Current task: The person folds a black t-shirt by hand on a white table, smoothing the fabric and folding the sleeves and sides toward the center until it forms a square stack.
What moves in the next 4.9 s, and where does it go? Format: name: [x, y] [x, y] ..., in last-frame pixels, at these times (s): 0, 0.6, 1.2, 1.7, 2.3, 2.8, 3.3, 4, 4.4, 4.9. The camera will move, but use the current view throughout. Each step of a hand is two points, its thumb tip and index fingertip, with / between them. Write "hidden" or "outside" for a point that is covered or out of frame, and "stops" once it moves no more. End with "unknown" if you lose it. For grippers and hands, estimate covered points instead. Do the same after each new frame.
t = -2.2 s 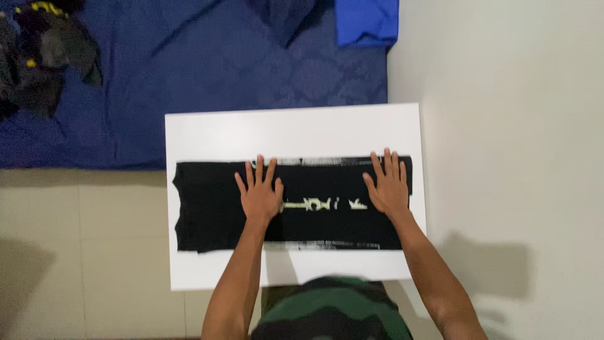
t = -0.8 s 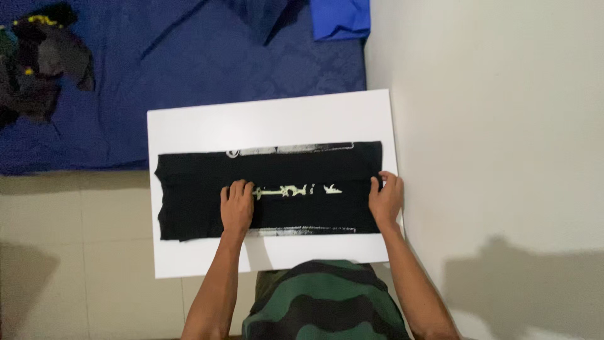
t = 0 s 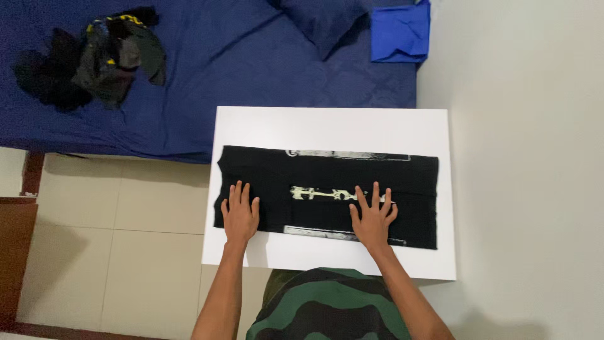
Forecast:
black t-shirt with white print: [327, 196] [318, 193] [318, 192] [317, 191] [317, 190] [313, 187] [314, 185] [319, 191] [318, 189] [311, 185]
left hand: [256, 199]/[247, 185] [229, 207]/[222, 207] [229, 208]/[223, 210] [228, 205]/[225, 212] [225, 211]/[230, 206] [218, 203]/[218, 199] [218, 161]/[218, 161] [227, 152]/[224, 150] [225, 146]/[224, 146] [223, 150]/[215, 137]
right hand: [352, 206]/[357, 188] [278, 204]/[289, 205] [283, 201]/[293, 197] [279, 203]/[285, 184] [280, 220]/[272, 206] [270, 198]/[272, 193] [274, 163]/[283, 172] [276, 160]/[285, 155] [276, 156]/[284, 150] [267, 157]/[276, 141]

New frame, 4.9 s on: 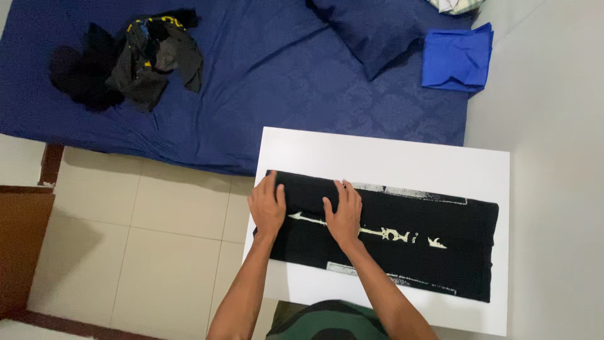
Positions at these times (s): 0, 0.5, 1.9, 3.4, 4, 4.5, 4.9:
left hand: [281, 185]/[273, 170] [279, 178]/[272, 170] [267, 220]/[263, 210] [268, 221]/[266, 220] [268, 220]/[263, 217] [272, 223]/[267, 216] [272, 223]/[266, 217]
right hand: [327, 196]/[338, 179] [329, 192]/[334, 179] [332, 222]/[332, 212] [335, 228]/[334, 219] [334, 227]/[332, 218] [330, 233]/[330, 219] [324, 234]/[328, 221]

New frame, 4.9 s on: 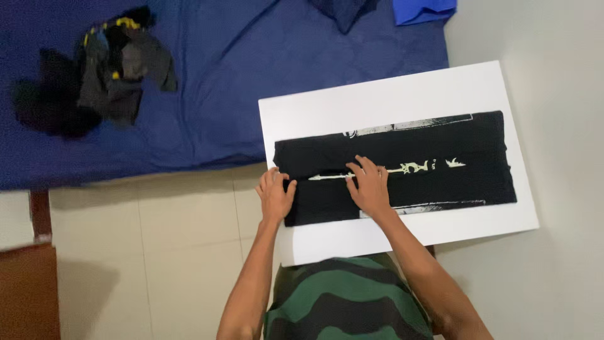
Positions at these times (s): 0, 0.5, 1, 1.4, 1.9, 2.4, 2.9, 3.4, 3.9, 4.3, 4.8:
left hand: [294, 184]/[287, 180] [295, 188]/[290, 179] [299, 185]/[299, 163] [313, 188]/[308, 167] [318, 193]/[318, 171] [322, 190]/[320, 169] [322, 195]/[316, 176] [311, 204]/[297, 185] [307, 213]/[298, 211] [306, 214]/[296, 210] [299, 216]/[294, 214]
right hand: [348, 179]/[349, 165] [346, 180]/[346, 165] [352, 178]/[350, 163] [352, 183]/[347, 164] [344, 187]/[348, 167] [348, 183]/[348, 162] [342, 189]/[341, 165] [339, 188]/[340, 164] [306, 194]/[299, 177] [305, 185]/[301, 178] [303, 181]/[292, 164]

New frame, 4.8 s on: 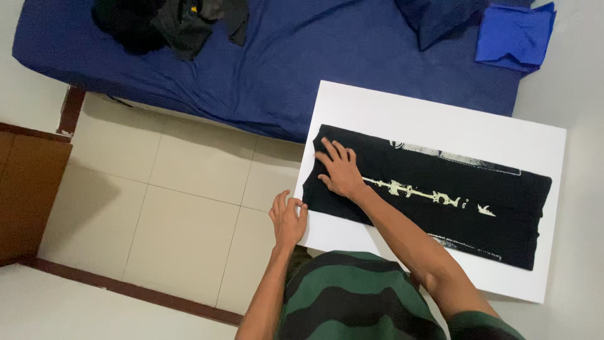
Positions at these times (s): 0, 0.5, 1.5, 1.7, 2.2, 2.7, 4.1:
left hand: [305, 207]/[300, 204] [314, 209]/[313, 187] [315, 172]/[311, 170] [316, 171]/[311, 174] [315, 175]/[314, 171] [320, 182]/[318, 177] [330, 151]/[324, 148]
right hand: [320, 176]/[317, 156] [312, 181]/[320, 145] [374, 185]/[381, 178] [377, 184]/[381, 180] [378, 185]/[382, 179] [378, 186]/[383, 182] [387, 163]/[391, 166]

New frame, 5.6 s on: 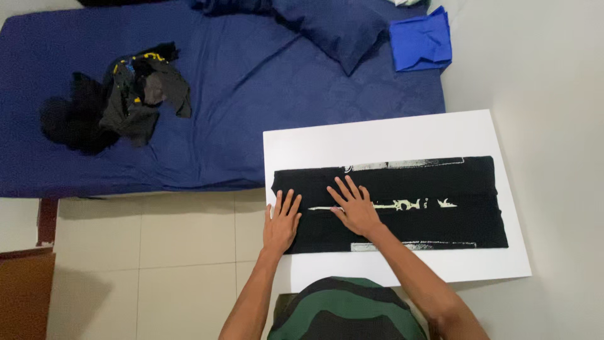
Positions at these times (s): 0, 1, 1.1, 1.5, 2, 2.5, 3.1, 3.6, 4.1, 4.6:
black t-shirt with white print: [389, 206] [384, 202] [386, 202] [378, 206] [384, 207] [377, 207] [378, 201] [377, 208] [388, 215] [394, 212]
left hand: [300, 214]/[300, 195] [297, 224]/[300, 199] [302, 223]/[304, 199] [322, 226]/[319, 205] [366, 222]/[367, 200] [370, 211]/[365, 197] [369, 207]/[364, 193] [384, 201]/[377, 181] [399, 193]/[395, 173] [400, 192]/[395, 171]
right hand: [332, 209]/[331, 187] [333, 215]/[333, 194] [338, 220]/[336, 198] [362, 217]/[358, 195] [406, 212]/[407, 193] [437, 201]/[441, 182] [438, 199]/[447, 183] [431, 191]/[434, 173] [455, 184]/[457, 164] [470, 177]/[478, 157]

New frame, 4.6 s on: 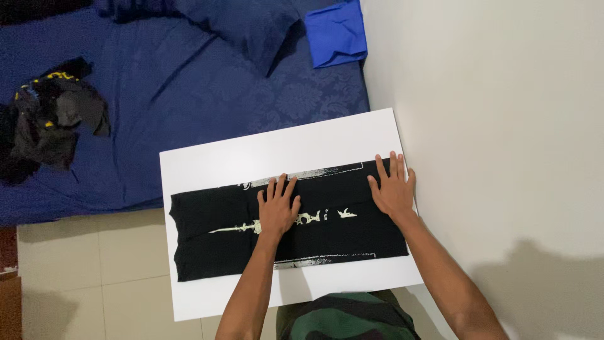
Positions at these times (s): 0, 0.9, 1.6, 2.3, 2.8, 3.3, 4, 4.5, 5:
black t-shirt with white print: [291, 219] [270, 215] [271, 217] [267, 214] [277, 214] [282, 212] [279, 213] [279, 217] [268, 220]
left hand: [297, 198]/[293, 177] [283, 210]/[284, 201] [284, 210]/[282, 203] [308, 196]/[308, 172] [296, 190]/[292, 169] [244, 200]/[235, 182] [183, 198]/[180, 195] [184, 193]/[182, 194] [202, 230]/[198, 211]
right hand: [369, 176]/[378, 154] [357, 194]/[360, 180] [369, 197]/[373, 193] [340, 181]/[350, 158] [326, 187]/[328, 164] [281, 203]/[281, 181] [235, 191]/[244, 189] [239, 188]/[244, 189] [218, 223]/[220, 199]

